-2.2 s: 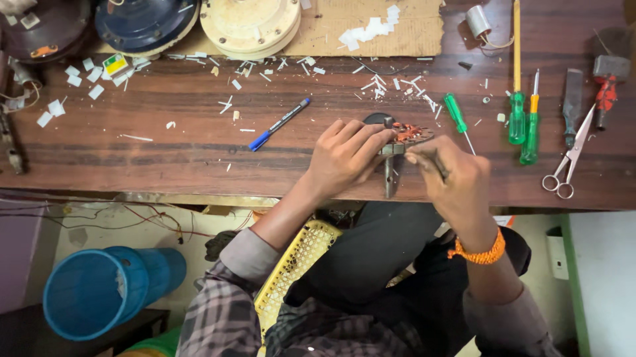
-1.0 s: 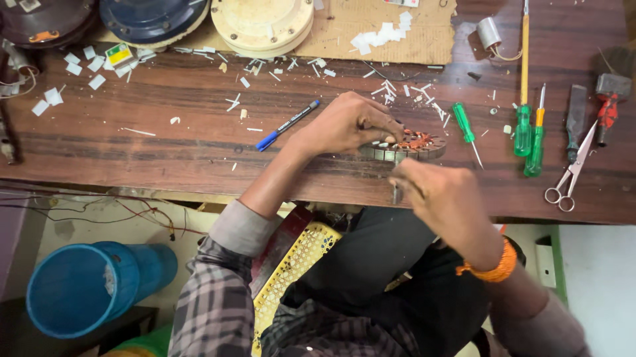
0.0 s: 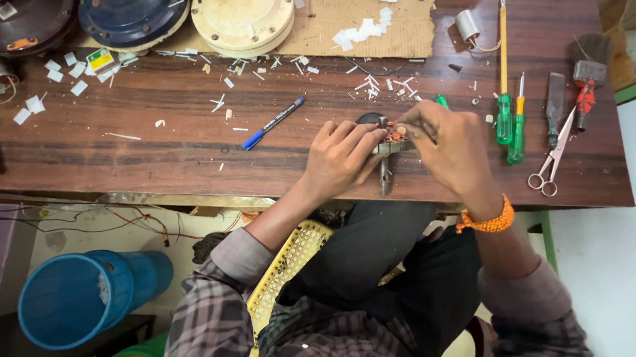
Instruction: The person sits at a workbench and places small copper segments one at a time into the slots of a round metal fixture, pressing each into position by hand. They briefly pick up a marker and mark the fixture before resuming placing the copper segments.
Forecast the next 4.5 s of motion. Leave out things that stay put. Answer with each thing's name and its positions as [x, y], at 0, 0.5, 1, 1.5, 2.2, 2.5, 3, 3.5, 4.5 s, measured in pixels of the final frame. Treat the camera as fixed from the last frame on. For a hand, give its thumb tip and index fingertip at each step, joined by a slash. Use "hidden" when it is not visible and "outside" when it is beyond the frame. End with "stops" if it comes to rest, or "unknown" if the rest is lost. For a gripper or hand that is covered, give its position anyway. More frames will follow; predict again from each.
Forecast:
small dark metal hand tool: [424, 130] [435, 150] [413, 105] [408, 108] [409, 189] [458, 168] [430, 114] [417, 106] [395, 183]
left hand: [381, 154]/[381, 130] [387, 162]/[379, 135] [389, 161]/[378, 138] [389, 133]/[395, 120] [386, 160]/[391, 127] [380, 154]/[385, 128] [388, 159]/[384, 133] [399, 133]/[405, 109] [378, 132]/[388, 124]
right hand: [402, 124]/[404, 119] [408, 143]/[412, 139] [394, 105]/[406, 100] [385, 120]/[400, 112] [398, 184]/[401, 175] [434, 161]/[439, 153] [407, 110]/[418, 107] [396, 114]/[410, 105] [385, 182]/[383, 175]

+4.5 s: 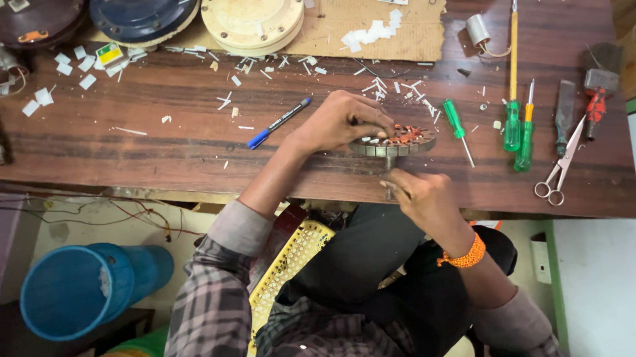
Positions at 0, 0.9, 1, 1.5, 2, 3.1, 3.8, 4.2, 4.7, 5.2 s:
small dark metal hand tool: [399, 186] [442, 144] [435, 126] [421, 123] [403, 187] [440, 159] [423, 129] [434, 143] [433, 131] [418, 113]
left hand: [384, 134]/[394, 127] [394, 163]/[391, 137] [397, 164]/[392, 139] [401, 139]/[409, 126] [392, 157]/[398, 128] [393, 162]/[393, 137] [393, 163]/[388, 139] [393, 163]/[386, 141] stops
right hand: [389, 185]/[387, 178] [421, 138]/[424, 132] [415, 124]/[422, 119] [398, 131]/[410, 123] [391, 194]/[396, 189] [418, 153]/[427, 148] [407, 131]/[418, 125] [413, 143]/[425, 135] [414, 133]/[426, 124] [400, 120]/[418, 106]

